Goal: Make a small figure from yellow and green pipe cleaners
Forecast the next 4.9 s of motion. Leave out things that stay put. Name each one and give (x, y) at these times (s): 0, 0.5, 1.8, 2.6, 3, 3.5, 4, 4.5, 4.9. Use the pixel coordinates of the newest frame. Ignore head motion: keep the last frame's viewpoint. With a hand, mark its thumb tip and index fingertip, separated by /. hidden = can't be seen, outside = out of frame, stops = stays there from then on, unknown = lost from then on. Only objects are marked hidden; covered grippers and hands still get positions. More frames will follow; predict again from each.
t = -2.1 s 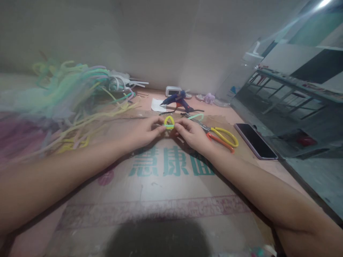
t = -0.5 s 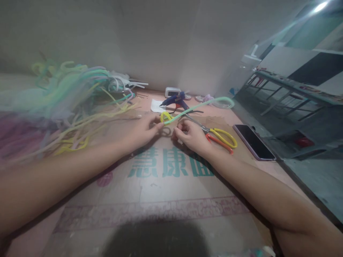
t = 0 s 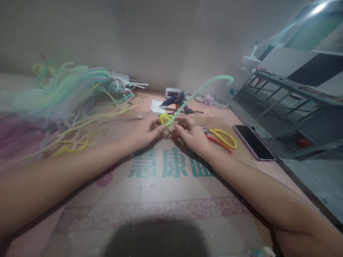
yellow and green pipe cleaner figure: (166, 120) (169, 125) (169, 126) (168, 127) (169, 128) (168, 127) stops
left hand: (166, 126)/(166, 127) (167, 131)/(164, 132) (167, 132)/(167, 130) (170, 132)/(166, 133) (171, 137)/(167, 134) (169, 134)/(168, 132) (167, 132)/(167, 131) (168, 132)/(166, 132) (167, 133)/(164, 133)
right hand: (176, 126)/(174, 120) (172, 131)/(171, 132) (169, 132)/(169, 134) (172, 126)/(173, 134) (171, 127)/(174, 134) (169, 132)/(171, 132) (173, 129)/(175, 128) (178, 127)/(179, 129) (178, 129)/(180, 127)

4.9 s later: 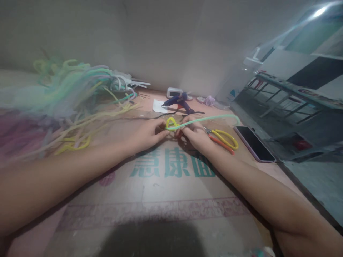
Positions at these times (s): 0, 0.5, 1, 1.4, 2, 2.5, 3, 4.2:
yellow and green pipe cleaner figure: (171, 124) (171, 124) (171, 123) (171, 124) (171, 125) (171, 126) (169, 123) (166, 117)
dark blue hot glue gun: (177, 100) (177, 100) (177, 100) (177, 100) (177, 100) (177, 100) (177, 100) (185, 97)
left hand: (170, 133)/(166, 133) (171, 132)/(168, 131) (170, 132)/(168, 131) (169, 131)/(170, 128) (172, 133)/(170, 132) (170, 133)/(168, 131) (169, 128)/(169, 129) (166, 122)/(166, 126)
right hand: (181, 129)/(183, 127) (183, 132)/(184, 129) (178, 126)/(179, 126) (178, 126)/(175, 122) (176, 129)/(173, 130) (177, 128)/(176, 126) (180, 128)/(177, 125) (181, 106)/(182, 104)

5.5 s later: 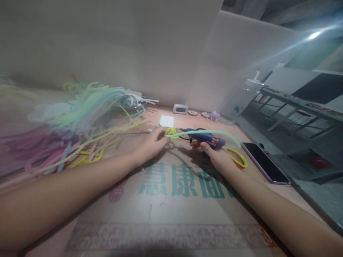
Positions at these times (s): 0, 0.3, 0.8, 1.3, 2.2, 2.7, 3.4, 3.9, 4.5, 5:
yellow and green pipe cleaner figure: (171, 133) (171, 133) (171, 133) (171, 134) (177, 140) (178, 142) (176, 137) (175, 139) (178, 142) (178, 141)
dark blue hot glue gun: (206, 140) (202, 141) (201, 142) (201, 142) (207, 124) (184, 116) stops
left hand: (167, 139)/(171, 136) (168, 137)/(169, 140) (169, 138)/(168, 140) (168, 138)/(167, 141) (173, 144)/(170, 147) (174, 145)/(172, 147) (175, 141)/(172, 144) (174, 143)/(171, 143) (176, 145)/(174, 144) (175, 143)/(173, 141)
right hand: (200, 141)/(194, 146) (197, 145)/(198, 154) (196, 146)/(201, 155) (195, 146)/(199, 150) (206, 129)/(201, 134) (186, 120)/(185, 117) (196, 136)/(195, 138) (187, 143)/(185, 139) (184, 144)/(182, 143) (183, 145)/(183, 144)

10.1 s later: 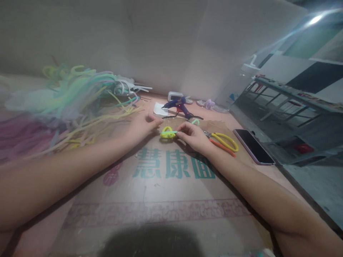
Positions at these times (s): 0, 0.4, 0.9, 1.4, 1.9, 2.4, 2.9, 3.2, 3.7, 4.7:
yellow and green pipe cleaner figure: (168, 133) (168, 132) (168, 132) (169, 130) (171, 139) (170, 139) (170, 141) (173, 138) (175, 135) (172, 130)
left hand: (163, 120)/(158, 125) (163, 122)/(160, 127) (164, 123)/(161, 126) (165, 124)/(160, 128) (166, 129)/(164, 132) (169, 129)/(163, 132) (169, 133)/(168, 134) (167, 132)/(167, 133) (164, 130)/(168, 127) (167, 128)/(166, 125)
right hand: (175, 134)/(177, 133) (175, 134)/(177, 133) (176, 134)/(177, 133) (177, 132)/(179, 130) (175, 131)/(177, 133) (175, 134)/(171, 131) (174, 137)/(169, 136) (175, 134)/(173, 134) (178, 132)/(176, 131) (176, 134)/(179, 128)

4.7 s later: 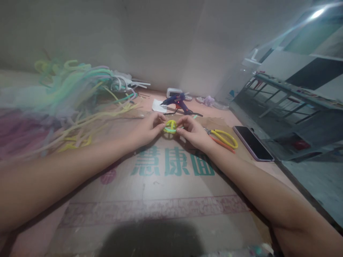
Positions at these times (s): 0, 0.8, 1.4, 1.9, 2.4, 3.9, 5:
left hand: (165, 125)/(165, 122) (172, 137)/(177, 126) (172, 137)/(173, 126) (170, 136)/(173, 124) (171, 134)/(172, 131) (169, 130)/(173, 128) (173, 138)/(180, 126)
right hand: (175, 131)/(178, 125) (175, 131)/(176, 130) (175, 129)/(176, 130) (174, 131)/(172, 129) stops

